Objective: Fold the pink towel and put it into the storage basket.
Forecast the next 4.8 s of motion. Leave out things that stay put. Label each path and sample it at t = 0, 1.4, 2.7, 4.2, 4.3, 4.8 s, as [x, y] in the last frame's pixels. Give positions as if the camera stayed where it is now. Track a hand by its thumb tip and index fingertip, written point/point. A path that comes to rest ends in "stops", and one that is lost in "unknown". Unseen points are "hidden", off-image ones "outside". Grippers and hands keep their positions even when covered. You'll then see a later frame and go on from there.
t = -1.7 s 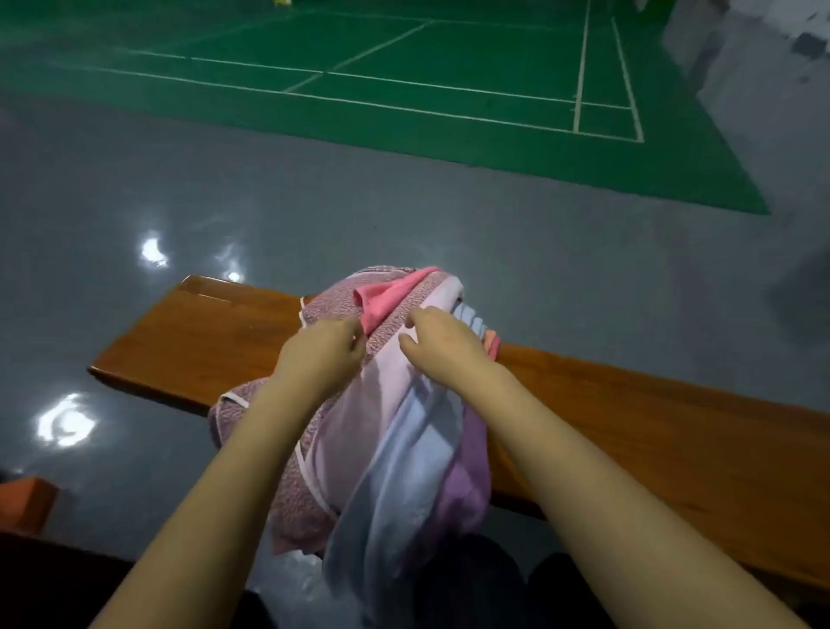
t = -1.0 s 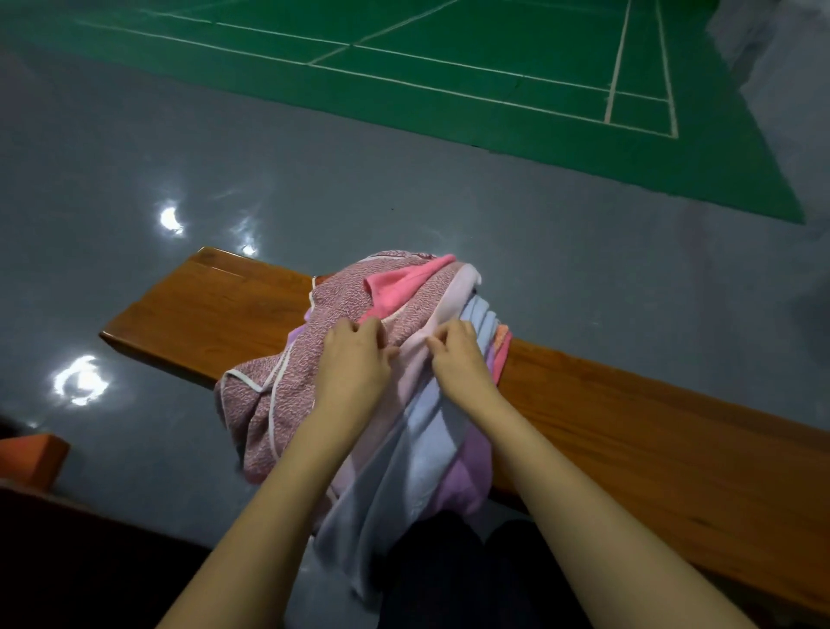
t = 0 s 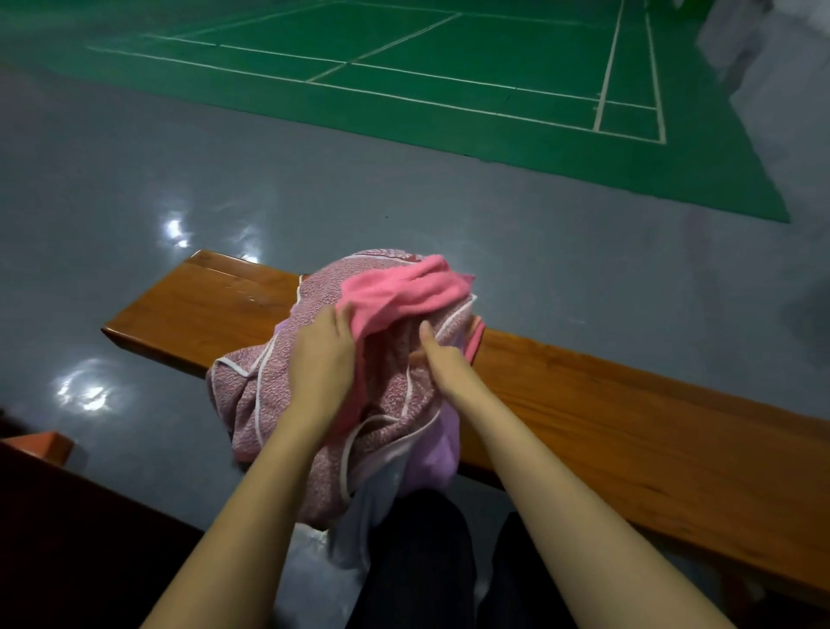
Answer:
bright pink towel: [386, 305] [668, 446] [650, 511] [586, 534] [595, 546] [600, 554]
brown speckled towel with white trim: [361, 376] [344, 384] stops
left hand: [340, 298]/[345, 318] [599, 471]/[592, 478] [605, 555]/[594, 510] [495, 476]/[499, 476] [548, 503]/[542, 456] [575, 558]/[583, 563]
right hand: [420, 322]/[406, 362] [657, 483]/[655, 484] [583, 532]/[593, 540] [645, 534]/[638, 533] [623, 526]/[615, 526] [589, 567]/[591, 559]

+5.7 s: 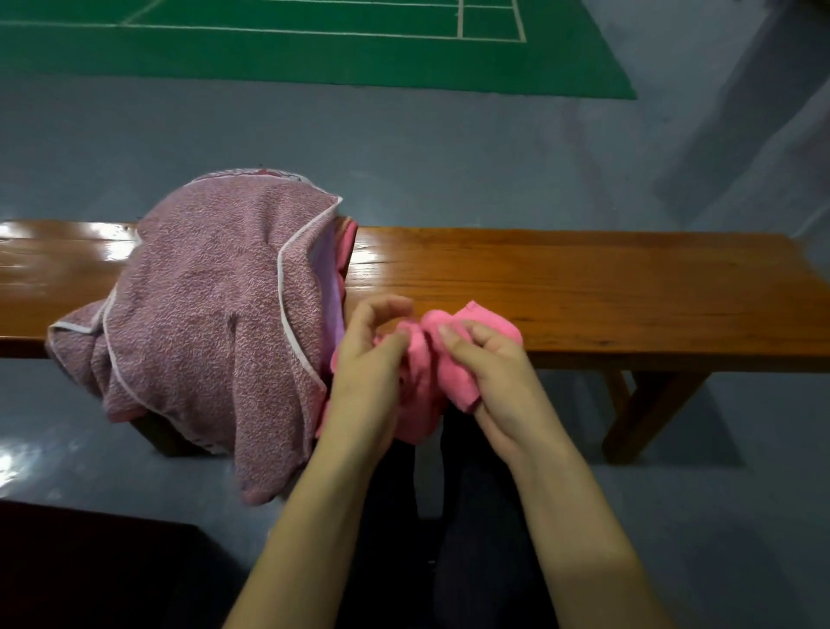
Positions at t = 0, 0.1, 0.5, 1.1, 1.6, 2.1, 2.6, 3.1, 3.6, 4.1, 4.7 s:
bright pink towel: [431, 363] [428, 366] [435, 370] [450, 381] [446, 371] [458, 387] [445, 400] [442, 389] [444, 376] [453, 245] [468, 205]
left hand: [413, 337]/[414, 310] [424, 333]/[429, 314] [433, 332]/[437, 307] [453, 340]/[441, 354] [451, 330]/[432, 358] [444, 380]/[419, 392] [370, 379]/[324, 396] [320, 330]/[325, 299] [321, 311]/[312, 308] [260, 117]/[239, 105] outside
right hand: [434, 330]/[420, 327] [434, 333]/[417, 316] [462, 327]/[442, 310] [469, 335]/[451, 338] [480, 323]/[438, 325] [527, 316]/[494, 329] [618, 336]/[591, 328] [627, 343]/[599, 348] [628, 320]/[601, 327] [760, 61]/[718, 94] [745, 8]/[707, 40]

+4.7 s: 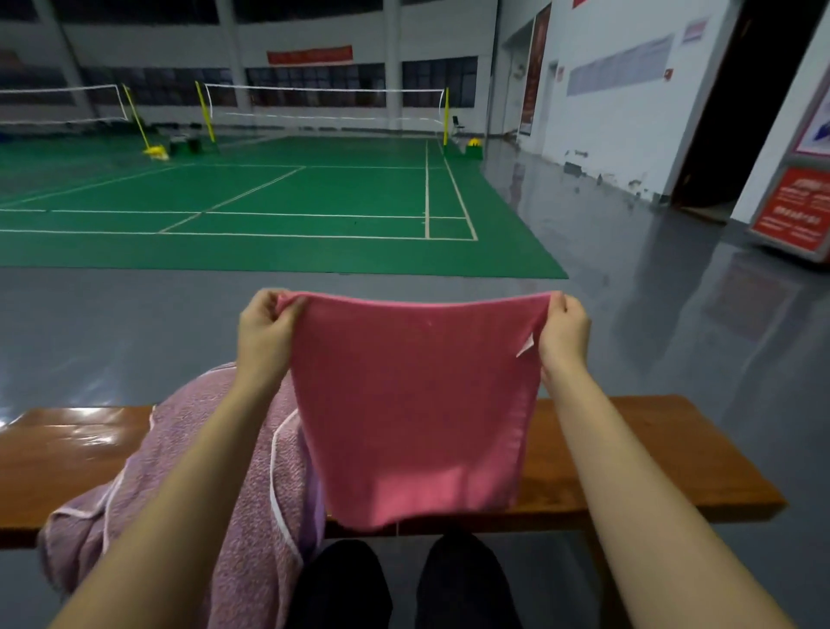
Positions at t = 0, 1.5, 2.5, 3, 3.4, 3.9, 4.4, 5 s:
bright pink towel: [415, 405] [437, 467] [443, 453] [459, 496] [457, 513] [451, 510] [444, 515] [420, 457]
left hand: [305, 298]/[302, 301] [354, 447]/[337, 444] [398, 421]/[397, 423] [430, 477]/[431, 470] [427, 491]/[434, 485] [401, 550]/[415, 526] [389, 533]/[359, 536] [346, 415]/[353, 400]
right hand: [558, 293]/[541, 310] [383, 452]/[384, 453] [421, 441]/[423, 432] [428, 484]/[434, 479] [430, 493]/[437, 481] [450, 463]/[447, 459] [479, 449]/[474, 446] [492, 386]/[490, 393]

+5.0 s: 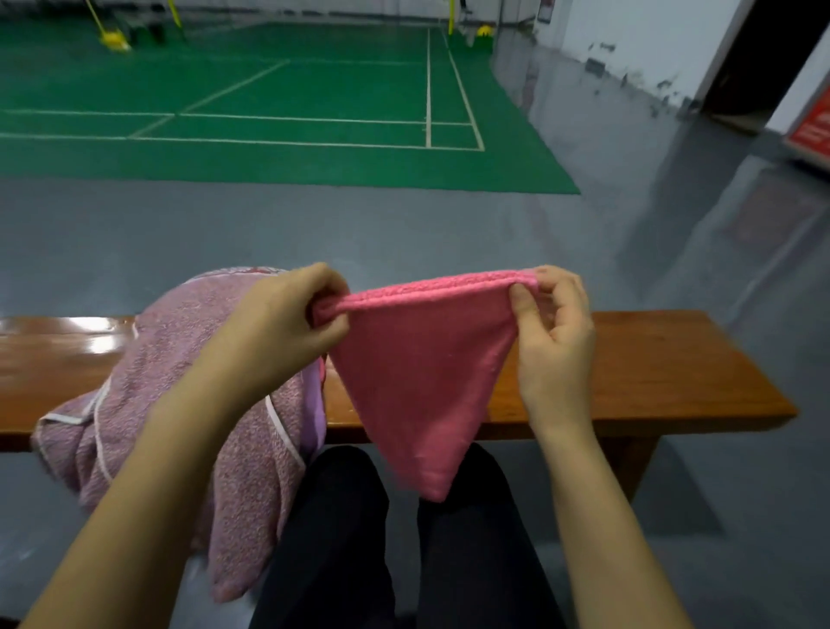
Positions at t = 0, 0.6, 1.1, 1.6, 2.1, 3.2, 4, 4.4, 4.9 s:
bright pink towel: [428, 361] [415, 346] [424, 355] [413, 402] [404, 399] [412, 398] [828, 532] outside outside
left hand: [341, 314]/[348, 296] [354, 224]/[363, 227] [374, 334]/[379, 334] [368, 365]/[361, 375] [370, 346]/[353, 351] [388, 363]/[381, 372] [790, 433]/[767, 451] outside outside
right hand: [518, 279]/[515, 287] [510, 211]/[501, 216] [499, 328]/[490, 328] [467, 354]/[461, 358] [442, 339]/[443, 345] [439, 364]/[439, 368] outside outside unknown

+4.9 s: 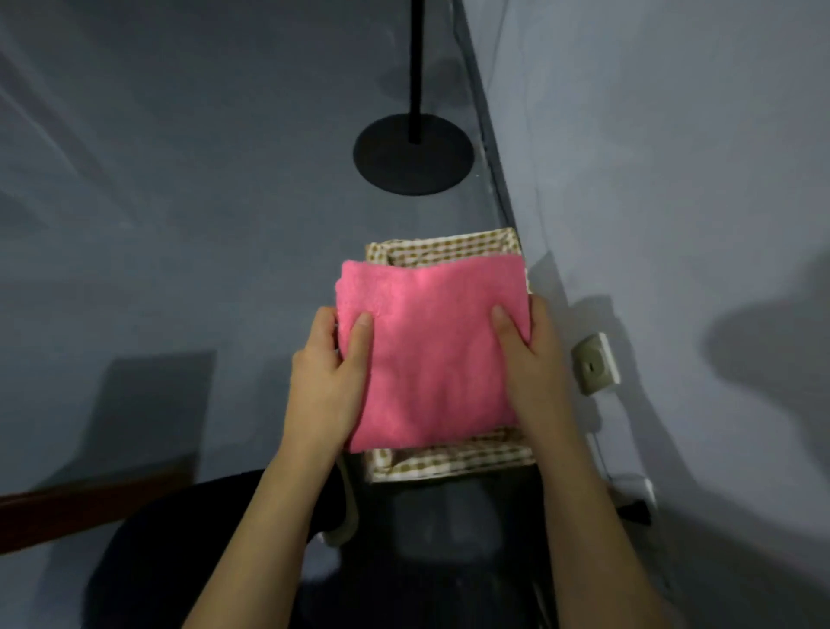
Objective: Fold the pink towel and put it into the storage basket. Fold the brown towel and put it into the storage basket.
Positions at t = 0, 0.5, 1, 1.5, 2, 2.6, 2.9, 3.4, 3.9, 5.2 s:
bright pink towel: [433, 350] [464, 366] [459, 387] [457, 399] [450, 409] [450, 409] hidden hidden hidden hidden
left hand: [364, 314]/[357, 342] [431, 336]/[421, 340] [425, 361]/[417, 367] [426, 369]/[415, 368] [423, 351]/[417, 353] outside unknown
right hand: [497, 301]/[499, 295] [508, 329]/[519, 315] [495, 360]/[500, 350] [498, 372]/[495, 368] [469, 345]/[465, 345] outside outside unknown

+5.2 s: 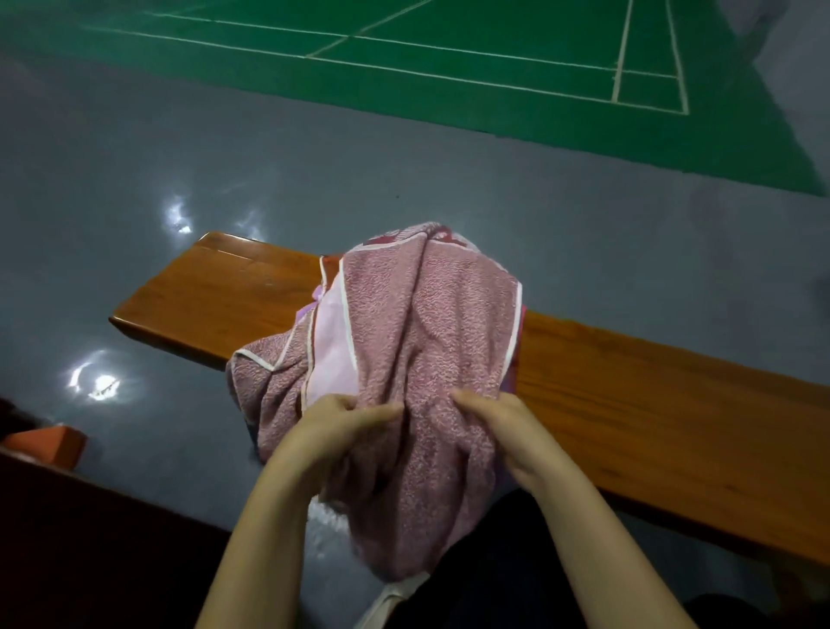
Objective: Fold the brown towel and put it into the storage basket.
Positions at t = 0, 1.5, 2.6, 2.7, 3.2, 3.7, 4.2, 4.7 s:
brown speckled towel with white trim: [421, 389] [706, 479] [719, 492] [715, 493] [732, 501] [695, 504] [725, 511] [684, 514]
left hand: [399, 406]/[392, 425] [767, 469]/[704, 437] [726, 554]/[727, 551] [683, 531]/[695, 534] [746, 519]/[727, 530] [648, 496]/[669, 520] [804, 565]/[764, 500] [624, 468]/[640, 484]
right hand: [448, 394]/[439, 394] [811, 512]/[791, 496] [754, 536]/[764, 556] [766, 528]/[768, 550] [708, 529]/[721, 510] [815, 511]/[819, 526] [757, 530]/[781, 546] [828, 560]/outside

